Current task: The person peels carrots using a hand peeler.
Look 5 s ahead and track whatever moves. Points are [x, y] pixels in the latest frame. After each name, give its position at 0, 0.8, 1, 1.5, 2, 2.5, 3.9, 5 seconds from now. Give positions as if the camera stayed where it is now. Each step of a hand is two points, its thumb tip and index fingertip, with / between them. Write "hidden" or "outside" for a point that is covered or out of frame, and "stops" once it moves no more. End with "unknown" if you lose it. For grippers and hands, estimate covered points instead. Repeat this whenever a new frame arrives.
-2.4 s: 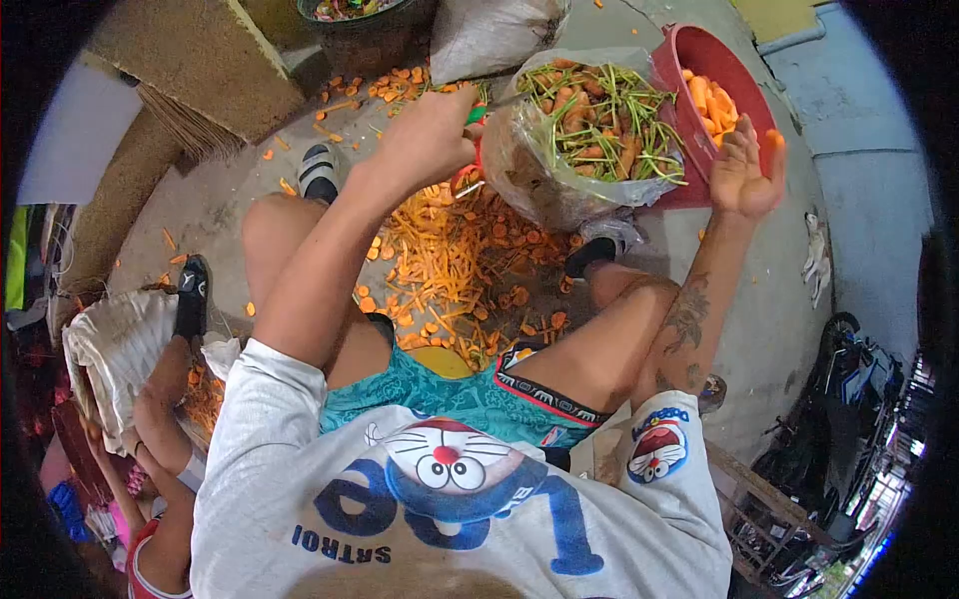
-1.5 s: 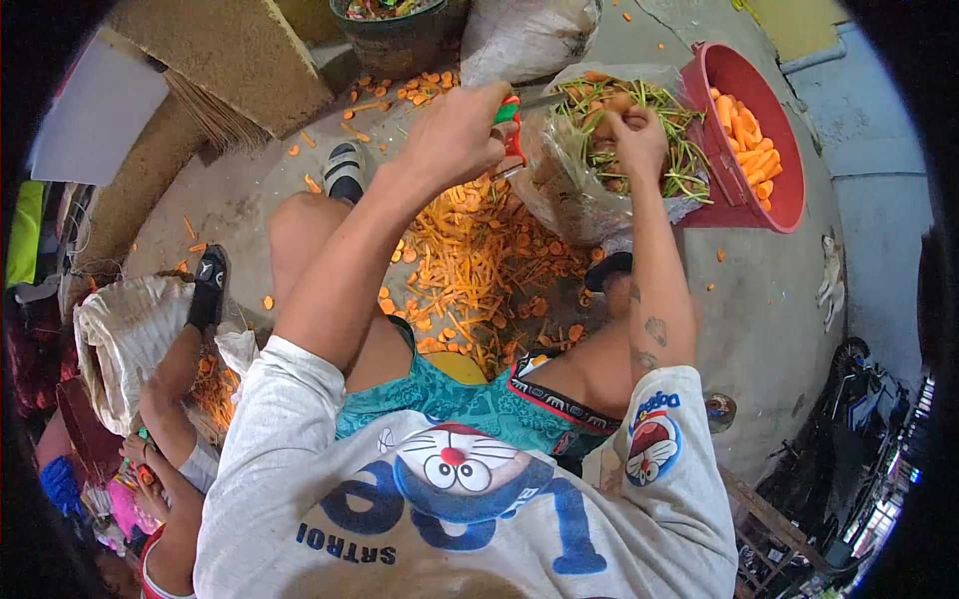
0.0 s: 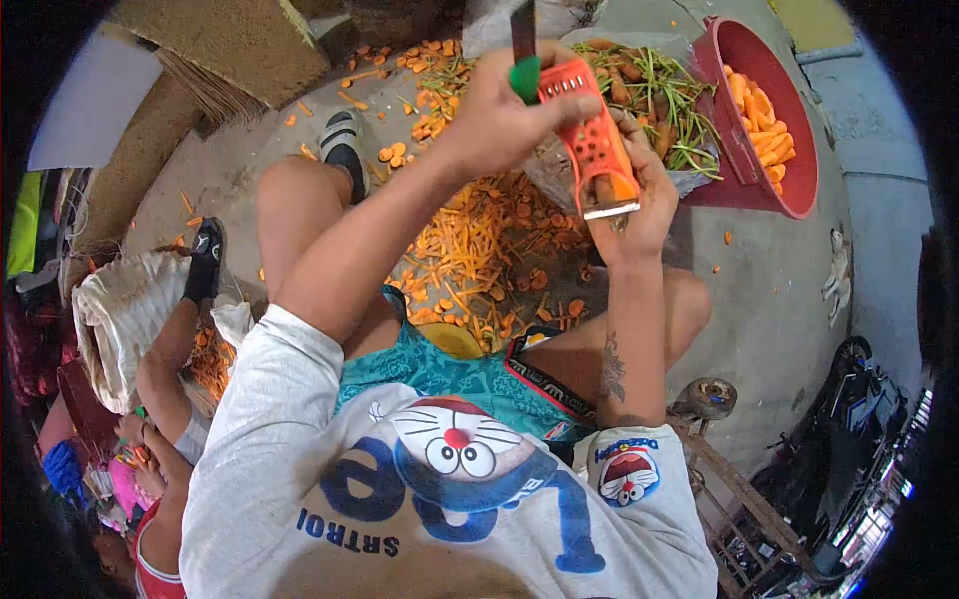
orange hand peeler: [589, 138] [548, 76] [578, 115] [557, 78] [535, 51] [592, 138] [539, 84] [542, 144]
green-handled knife: [524, 57] [477, 36] [498, 48] [486, 40] [459, 24] [524, 68] [502, 46] [562, 93]
thick carrot: [611, 183] [602, 166] [616, 166] [611, 175] [608, 157] [617, 183] [622, 158] [629, 128]
left hand: [581, 79]/[565, 63] [550, 50]/[532, 36] [578, 85]/[564, 68] [576, 75]/[560, 53] [529, 23]/[516, 23] [591, 99]/[578, 75] [541, 58]/[523, 37] [548, 105]/[533, 87]
right hand: [637, 134]/[615, 108] [631, 144]/[600, 110] [638, 134]/[613, 109] [634, 145]/[608, 113] [635, 148]/[603, 125] [639, 138]/[616, 114] [647, 140]/[623, 123] [635, 133]/[641, 112]

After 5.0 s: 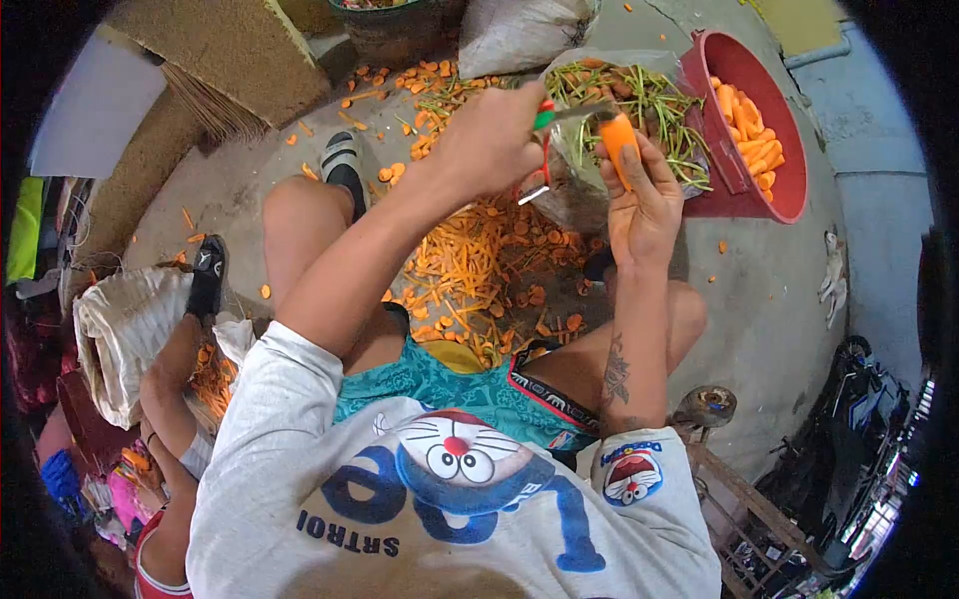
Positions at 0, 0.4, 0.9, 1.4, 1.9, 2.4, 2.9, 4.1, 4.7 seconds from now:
orange hand peeler: [539, 165] [499, 184] [496, 174] [487, 171] [482, 159] [548, 162] [532, 168] [548, 95] [545, 86]
green-handled knife: [557, 115] [537, 118] [529, 104] [522, 101] [510, 90] [562, 117] [548, 114] [489, 54] [476, 47]
thick carrot: [620, 147] [599, 145] [799, 160] hidden hidden hidden hidden hidden hidden
tapered carrot: hidden hidden hidden [613, 107] [632, 81] [622, 123] [617, 157] [606, 174] [609, 185]
left hand: [545, 127]/[531, 110] [530, 144]/[506, 140] [502, 126]/[493, 114] [490, 124]/[481, 109] [490, 109]/[478, 98] [546, 129]/[541, 116] [542, 132]/[533, 115] [550, 99]/[529, 84] [544, 100]/[526, 71]
right hand: [626, 152]/[632, 131] [611, 164]/[615, 133] [784, 146]/[761, 118] [612, 111]/[623, 108] [620, 93]/[629, 86] [646, 134]/[638, 117] [620, 146]/[604, 138] [627, 170]/[590, 148] [627, 167]/[596, 139]

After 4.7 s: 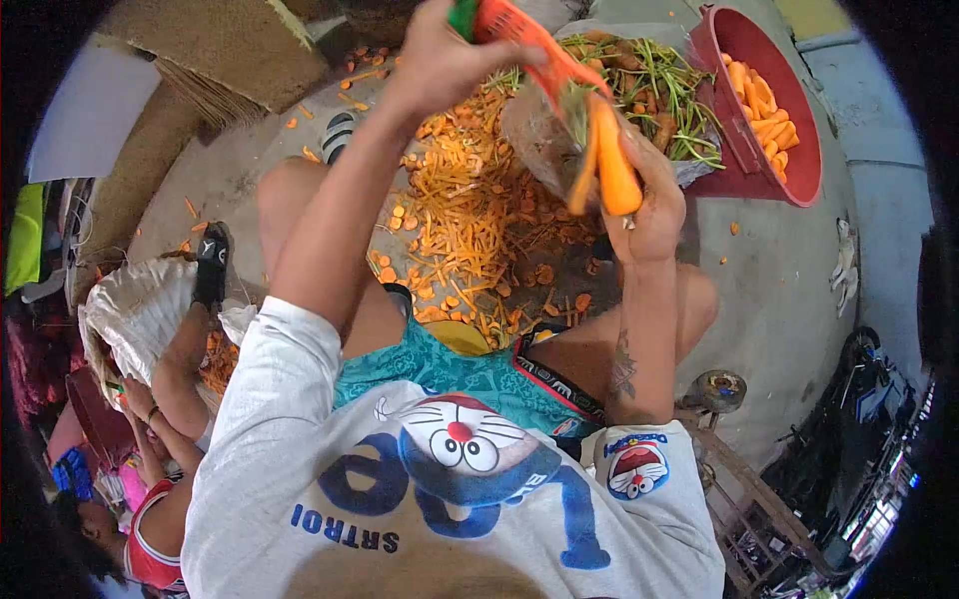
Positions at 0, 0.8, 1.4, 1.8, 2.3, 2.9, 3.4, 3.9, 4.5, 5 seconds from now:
orange hand peeler: [542, 54] [515, 26] [578, 124] [552, 73] [519, 35] [581, 117] [543, 90] [574, 136] [522, 104] [504, 89]
green-handled knife: [465, 15] [432, 8] [511, 62] [470, 30] [439, 17] [508, 65] [519, 66] [587, 125] [522, 64] [507, 56]
tapered carrot: [614, 159] [610, 153] [621, 151] [618, 166] [614, 152] [624, 156] [661, 144] [624, 141] hidden hidden
left hand: [541, 68]/[521, 39] [511, 35]/[485, 15] [567, 112]/[550, 74] [566, 95]/[544, 51] [520, 42]/[494, 19] [583, 123]/[566, 77] [539, 86]/[524, 51] [567, 148]/[568, 106] [514, 97]/[503, 60] [498, 88]/[483, 53]
right hand: [634, 139]/[599, 110] [632, 144]/[597, 116] [640, 141]/[608, 113] [642, 143]/[615, 111] [640, 148]/[596, 119] [646, 132]/[615, 106] [692, 128]/[653, 112] [625, 146]/[621, 144] [755, 85]/[727, 74] [587, 73]/[604, 69]

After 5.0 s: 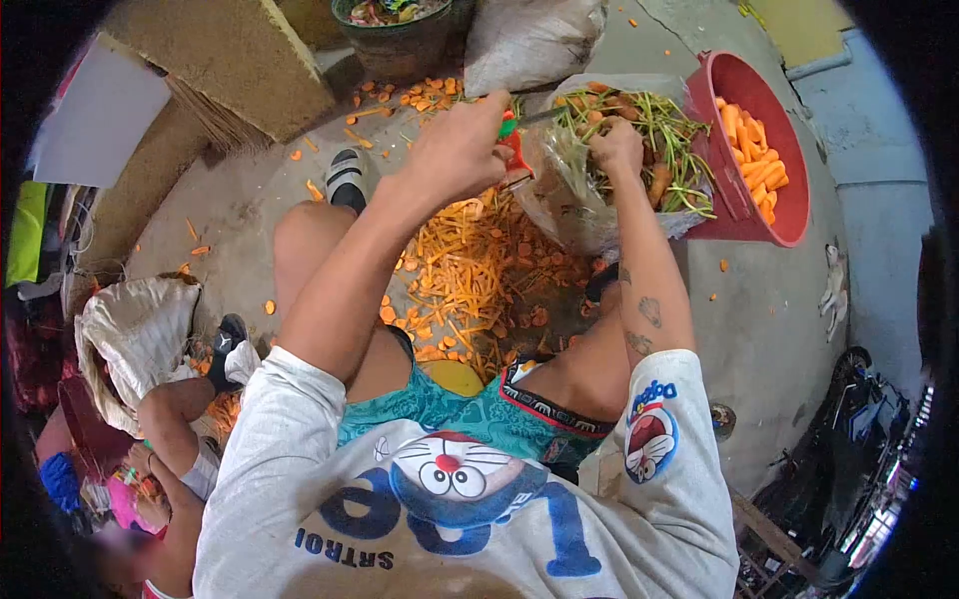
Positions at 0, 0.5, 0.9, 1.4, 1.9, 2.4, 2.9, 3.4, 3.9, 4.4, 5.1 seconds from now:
orange hand peeler: [514, 154] [518, 153] [553, 171] [562, 196] [513, 223] [583, 199] [580, 183] [528, 95] [582, 202] [569, 155] [590, 213]
green-handled knife: [518, 121] [519, 118] [546, 127] [568, 159] [543, 160] [544, 158] [529, 146] [465, 73] [536, 169] [514, 119] [538, 179]
long carrot: hidden [694, 119] [611, 150] [621, 196] [620, 197] [611, 196] [612, 218] [611, 220] [619, 212] [618, 230] [618, 220]
left hand: [509, 153]/[496, 117] [509, 144]/[496, 114] [547, 154]/[542, 124] [550, 182]/[540, 153] [526, 197]/[516, 168] [587, 210]/[576, 157] [575, 183]/[562, 144] [538, 120]/[515, 83] [590, 223]/[577, 171] [571, 187]/[559, 146] [582, 207]/[573, 164]
right hand: [587, 127]/[603, 122] [711, 133]/[712, 122] [646, 180]/[638, 158] [633, 177]/[625, 167] [630, 187]/[624, 181] [630, 189]/[609, 173] [632, 200]/[607, 175] [632, 208]/[604, 183] [636, 197]/[612, 175] [635, 204]/[614, 175] [647, 198]/[622, 182]

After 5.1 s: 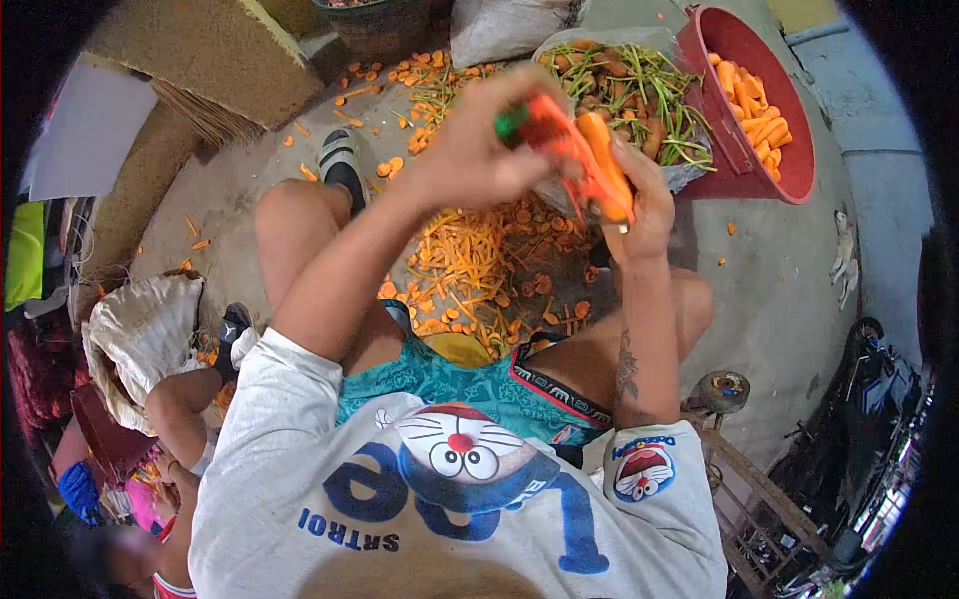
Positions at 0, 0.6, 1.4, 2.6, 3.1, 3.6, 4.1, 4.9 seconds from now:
orange hand peeler: [571, 153] [509, 57] [375, 12] [221, 109] [271, 69] [447, 59] [496, 47] [503, 48]
green-handled knife: [511, 121] [433, 37] [295, 25] [213, 129] [247, 92] [380, 34] [443, 25] [439, 26]
long carrot: [607, 165] [601, 159] hidden hidden [431, 107] [529, 95] [586, 160] [587, 171]
left hand: [561, 148]/[546, 103] [525, 77]/[492, 40] outside [337, 50]/[323, 34] [310, 59]/[283, 36] [430, 37]/[392, 19] [523, 71]/[499, 41] [515, 59]/[487, 35]
right hand: [635, 138]/[607, 125] [618, 146]/[587, 130] [614, 132]/[592, 117] [419, 88]/[419, 81] [413, 109]/[422, 112] [539, 83]/[521, 66] [602, 138]/[581, 113] [603, 154]/[577, 122]

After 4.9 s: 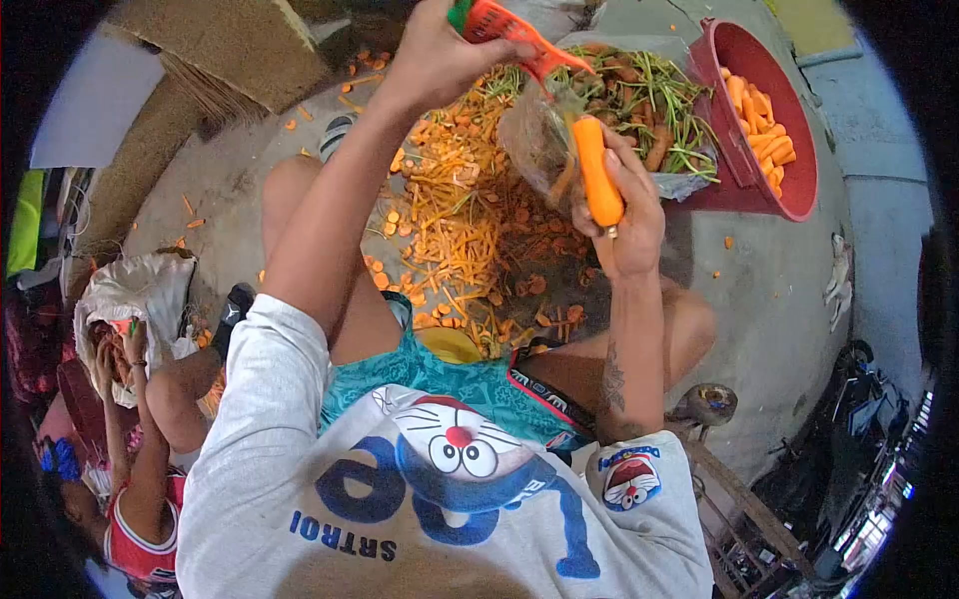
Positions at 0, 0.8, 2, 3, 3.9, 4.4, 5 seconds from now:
orange hand peeler: [521, 40] [567, 179] [499, 114] [549, 116] [553, 140] [448, 150] [537, 124]
green-handled knife: [458, 13] [590, 151] [513, 76] [555, 90] [571, 110] [494, 85] [521, 80]
stubby carrot: hidden hidden hidden [597, 108] [588, 103] [646, 127] [625, 119]
left hand: [533, 53]/[506, 27] [551, 174]/[555, 133] [490, 108]/[482, 71] [535, 114]/[528, 81] [555, 140]/[538, 101] [477, 118]/[467, 91] [530, 116]/[517, 80]
right hand: [614, 155]/[590, 122] [601, 157]/[606, 158] [589, 126]/[592, 113] [622, 111]/[604, 102] [598, 125]/[603, 114] [663, 126]/[657, 117] [640, 122]/[638, 113]

